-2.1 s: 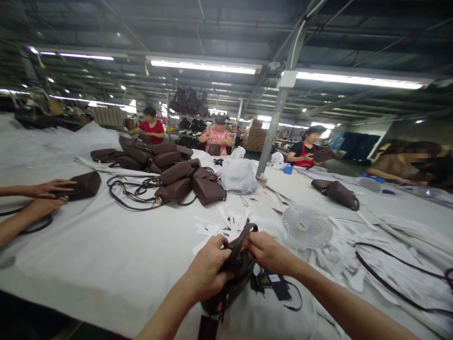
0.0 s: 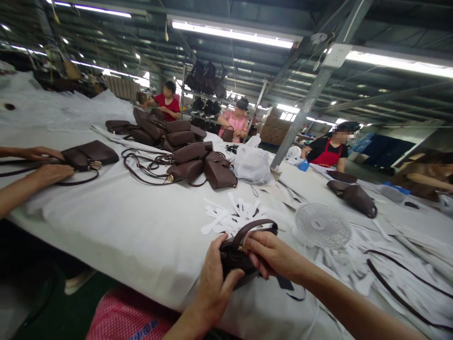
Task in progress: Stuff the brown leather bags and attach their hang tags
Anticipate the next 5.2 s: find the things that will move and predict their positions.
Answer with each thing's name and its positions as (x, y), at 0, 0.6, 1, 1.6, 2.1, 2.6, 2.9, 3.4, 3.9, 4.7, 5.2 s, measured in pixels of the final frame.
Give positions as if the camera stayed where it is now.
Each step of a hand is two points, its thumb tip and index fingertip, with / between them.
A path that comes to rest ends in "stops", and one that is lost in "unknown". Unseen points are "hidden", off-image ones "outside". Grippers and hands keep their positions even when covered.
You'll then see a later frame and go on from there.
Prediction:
brown leather bag: (239, 259) (253, 264) (252, 259) (208, 255) (349, 188) (323, 189) stops
brown leather bag: (220, 174) (220, 174) (220, 174) (220, 174) (220, 174) (218, 176) (214, 173) (208, 208) (189, 230) (190, 233) (188, 237)
black hang tag: hidden hidden hidden hidden hidden hidden hidden hidden (264, 263) (271, 226) (254, 234)
left hand: (234, 269)/(224, 238) (236, 267)/(238, 258) (234, 262)/(233, 253) (213, 252)/(213, 222) (182, 219)/(183, 218) unknown
right hand: (242, 240)/(246, 253) (234, 248)/(246, 267) (227, 252)/(231, 269) (242, 259)/(243, 245) (284, 187)/(281, 187) (229, 178)/(229, 178) (223, 174)/(225, 174) (210, 186)/(218, 185) (271, 254)/(263, 256) (278, 203)/(276, 207) (194, 237)/(190, 244)

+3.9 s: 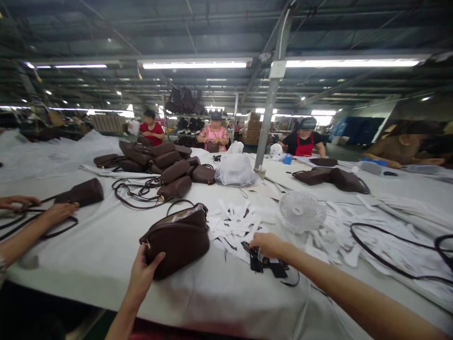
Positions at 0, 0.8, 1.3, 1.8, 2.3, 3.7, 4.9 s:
brown leather bag: (178, 243) (180, 245) (176, 249) (187, 237) (192, 239) (189, 243) (187, 248)
black hang tag: (256, 260) (250, 222) (235, 233) (218, 245) (223, 225) (189, 231) hidden
left hand: (163, 250)/(156, 242) (144, 255)/(139, 246) (151, 247)/(153, 236) (216, 278)/(207, 235) (150, 244)/(158, 224) (173, 253)/(176, 231) (169, 238)/(171, 239)
right hand: (261, 249)/(254, 252) (250, 201)/(252, 204) (181, 246)/(178, 254) (200, 229)/(197, 225) (212, 217)/(210, 217) (172, 231)/(170, 238) (168, 230)/(173, 232)

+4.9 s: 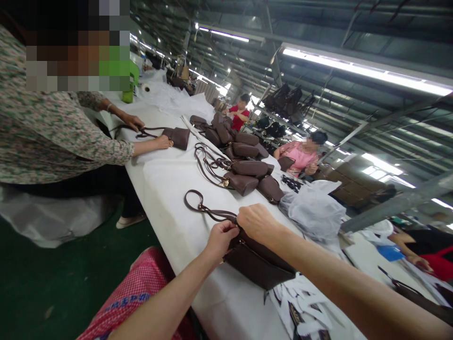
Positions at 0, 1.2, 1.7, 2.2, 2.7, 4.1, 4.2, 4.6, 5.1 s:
brown leather bag: (260, 263) (254, 262) (257, 261) (257, 261) (257, 261) (266, 269) (274, 273) outside (359, 310)
black hang tag: hidden hidden (247, 236) (222, 238) (221, 216) (198, 271) (200, 265) hidden hidden
left hand: (240, 231)/(239, 232) (219, 230)/(221, 233) (219, 222)/(216, 220) (231, 227)/(233, 220) (215, 218)/(216, 222) (223, 205)/(226, 214) (224, 193)/(227, 199) (301, 190)/(290, 198) (284, 196)/(279, 189)
right hand: (242, 223)/(243, 227) (227, 222)/(229, 229) (230, 224)/(230, 220) (228, 236)/(218, 233) (224, 220)/(226, 226) (262, 255)/(259, 245) (264, 257)/(259, 241) (294, 194)/(305, 156) (316, 185)/(315, 197)

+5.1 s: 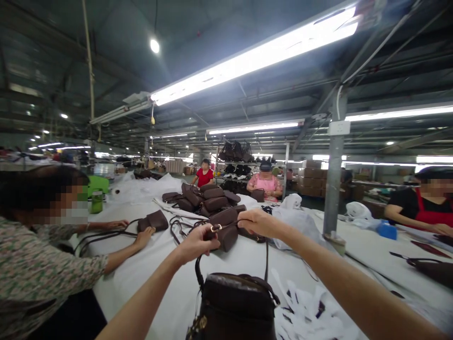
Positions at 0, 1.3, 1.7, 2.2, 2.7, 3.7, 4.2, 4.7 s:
brown leather bag: (236, 308) (221, 307) (221, 312) (208, 306) (210, 304) (220, 308) (217, 309) (233, 300)
black hang tag: hidden (177, 337) (179, 337) outside (165, 335) outside (175, 337) outside
left hand: (222, 243)/(218, 239) (216, 231)/(211, 235) (198, 221)/(197, 232) (180, 224)/(178, 234) (217, 246)/(212, 248) (182, 227)/(181, 235) (223, 232)/(221, 242) (220, 245)/(214, 251)
right hand: (237, 224)/(241, 232) (212, 217)/(214, 216) (197, 268)/(198, 245) (230, 273)/(232, 282) (218, 233)/(222, 235) (242, 240)/(243, 248) (223, 233)/(230, 237) (260, 241)/(260, 239)

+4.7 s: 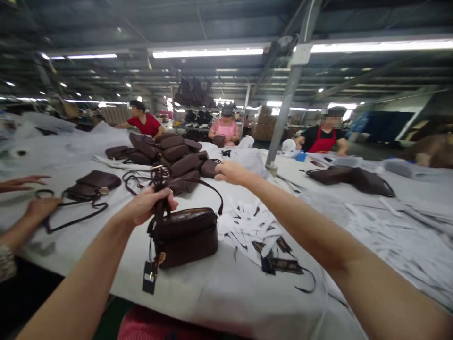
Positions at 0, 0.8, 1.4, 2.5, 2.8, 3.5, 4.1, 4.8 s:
brown leather bag: (186, 238) (190, 236) (186, 239) (186, 248) (186, 245) (182, 251) (191, 233) (189, 234)
black hang tag: (149, 277) (158, 272) (149, 279) hidden hidden hidden hidden hidden
white paper strip: hidden (270, 248) (263, 209) (200, 204) (189, 202) (208, 219) (203, 221) (194, 220)
left hand: (176, 192)/(169, 198) (172, 198)/(170, 202) (174, 195)/(166, 205) (183, 199)/(181, 201) (182, 201)/(176, 202) (181, 209)/(179, 207) (181, 207)/(186, 198) (178, 209)/(171, 185)
right hand: (218, 180)/(218, 178) (278, 243)/(268, 243) (268, 205)/(269, 209) (205, 197)/(204, 201) (228, 188)/(233, 181) (195, 194)/(187, 215) (182, 203)/(183, 204) (181, 184)/(183, 195)

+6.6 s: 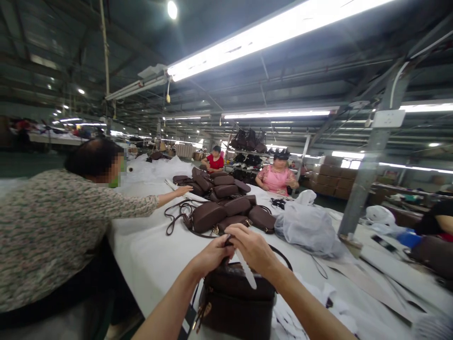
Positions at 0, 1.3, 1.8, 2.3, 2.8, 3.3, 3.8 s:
white paper strip: (246, 269) (234, 246) (232, 245) (234, 246) (236, 247) (237, 237) (229, 257)
left hand: (236, 253)/(231, 252) (237, 264)/(237, 262) (236, 263)/(234, 262) (237, 260)/(237, 266) (232, 265)/(236, 269) (236, 262)/(239, 250) (234, 254)/(233, 256)
right hand: (237, 238)/(226, 240) (233, 248)/(228, 242) (232, 243)/(231, 240) (232, 240)/(237, 242) (234, 246)/(234, 244) (237, 223)/(235, 228) (228, 244)/(228, 217)

